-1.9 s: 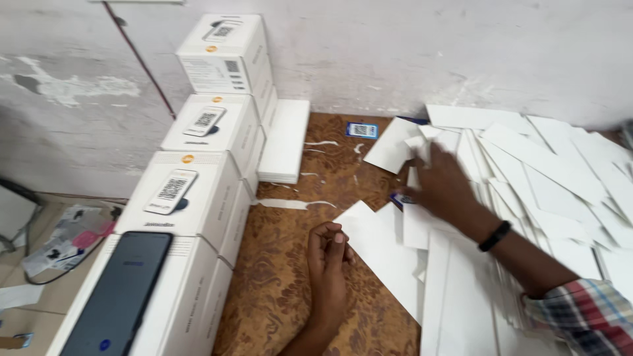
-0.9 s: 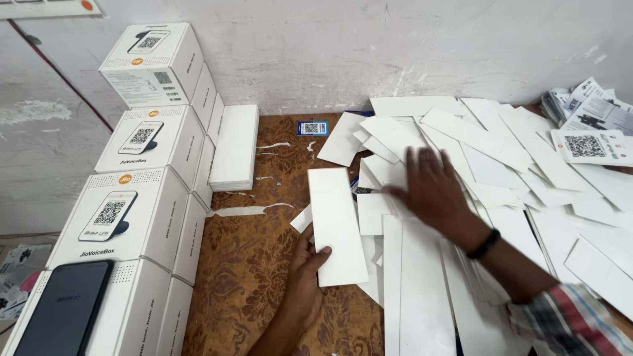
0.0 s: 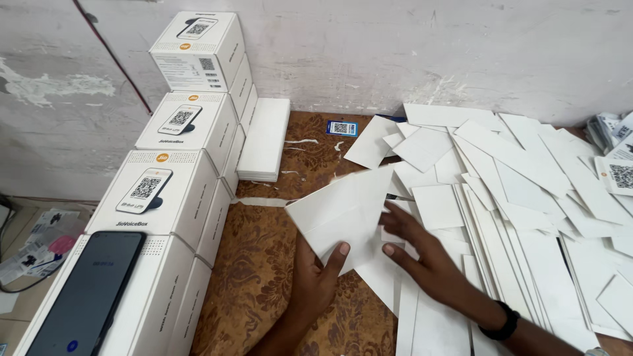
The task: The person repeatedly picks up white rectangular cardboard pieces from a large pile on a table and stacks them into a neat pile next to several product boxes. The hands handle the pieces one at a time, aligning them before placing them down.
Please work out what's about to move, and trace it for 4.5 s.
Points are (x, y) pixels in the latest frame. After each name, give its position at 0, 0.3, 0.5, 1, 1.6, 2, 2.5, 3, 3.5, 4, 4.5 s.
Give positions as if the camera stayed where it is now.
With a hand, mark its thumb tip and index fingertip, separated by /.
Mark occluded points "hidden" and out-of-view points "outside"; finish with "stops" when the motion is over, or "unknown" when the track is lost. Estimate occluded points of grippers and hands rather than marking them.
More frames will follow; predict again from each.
bunch of white cardboard pieces: (342, 218) (349, 240) (337, 226) (282, 132) (265, 135) stops
bunch of white cardboard pieces: hidden hidden hidden hidden hidden hidden hidden hidden (468, 207) (379, 247) (370, 252)
left hand: (344, 246)/(326, 219) (349, 256)/(336, 230) (332, 239)/(313, 216) (277, 220)/(283, 213) (279, 221)/(284, 213) (281, 222)/(290, 214) (287, 222)/(293, 215) (349, 241)/(353, 237) (371, 249)/(374, 234) (369, 257)/(362, 245) (362, 256)/(355, 239)
right hand: (384, 245)/(385, 201) (368, 267)/(361, 239) (363, 251)/(355, 248) (293, 127)/(287, 137) (261, 137)/(269, 137) (262, 176)/(266, 139) (262, 179)/(268, 136) (446, 192)/(456, 155) (452, 246)/(448, 221) (492, 214)/(506, 191) (462, 256)/(467, 219)

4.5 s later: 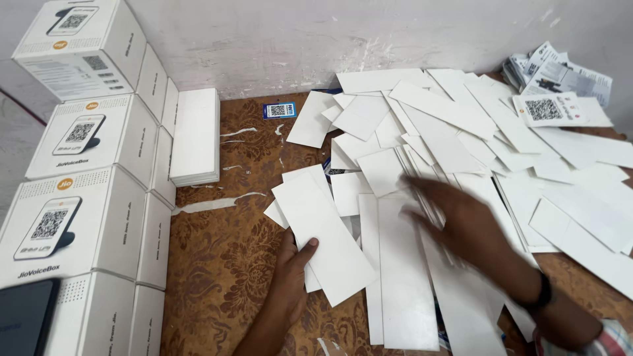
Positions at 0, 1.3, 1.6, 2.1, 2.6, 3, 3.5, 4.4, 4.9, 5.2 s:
bunch of white cardboard pieces: (322, 233) (322, 245) (298, 220) (273, 197) (201, 121) (192, 128) stops
bunch of white cardboard pieces: hidden hidden hidden hidden hidden hidden hidden hidden (430, 256) (428, 294)
left hand: (316, 239)/(308, 222) (303, 249)/(278, 214) (290, 233)/(265, 207) (260, 218)/(260, 216) (195, 219)/(221, 213) (203, 218)/(226, 213) (199, 219)/(224, 215) (368, 237)/(369, 218) (367, 240)/(363, 217) (392, 258)/(378, 218)
right hand: (407, 218)/(407, 181) (321, 241)/(330, 184) (303, 235)/(310, 189) (302, 236)/(300, 233) (212, 134)/(214, 137) (194, 135)/(215, 147) (200, 144)/(221, 150) (424, 212)/(439, 176) (416, 238)/(418, 195) (413, 258)/(412, 212)

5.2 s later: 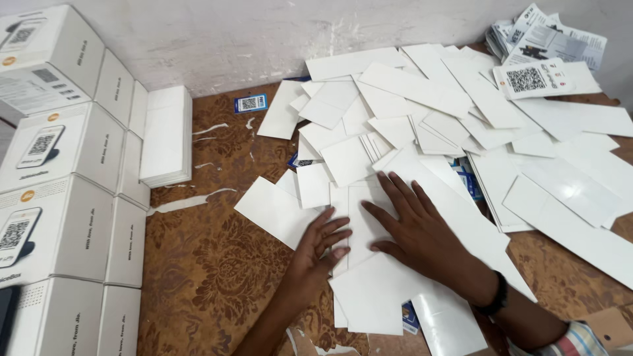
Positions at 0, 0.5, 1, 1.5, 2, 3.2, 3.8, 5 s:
bunch of white cardboard pieces: (384, 283) (366, 276) (345, 288) (305, 236) (319, 230) (312, 267) (288, 232) (165, 131)
left hand: (344, 250)/(334, 210) (360, 294)/(338, 228) (334, 280)/(329, 259) (289, 243)/(284, 224) (323, 243)/(305, 220) (306, 293)/(293, 262) (244, 222)/(240, 205) (174, 215)/(198, 211)
right hand: (370, 248)/(367, 202) (380, 214)/(380, 176) (406, 194)/(428, 161) (407, 189)/(396, 183) (398, 210)/(424, 159) (338, 282)/(328, 248) (299, 234)/(300, 245) (161, 129)/(175, 120)

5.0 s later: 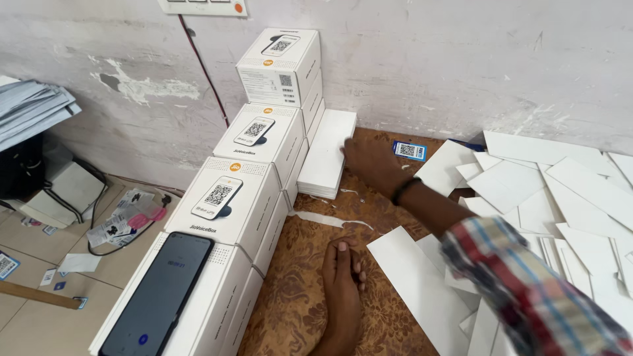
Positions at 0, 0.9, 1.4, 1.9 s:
white rectangular cardboard piece: hidden (550, 355) (510, 333) (476, 314)
left hand: (342, 240)/(360, 245) (458, 350)/(466, 325) outside/(467, 299) (440, 300)/(440, 284)
right hand: (343, 153)/(355, 149) (526, 346)/(538, 314) outside/(492, 337) outside/(626, 312)

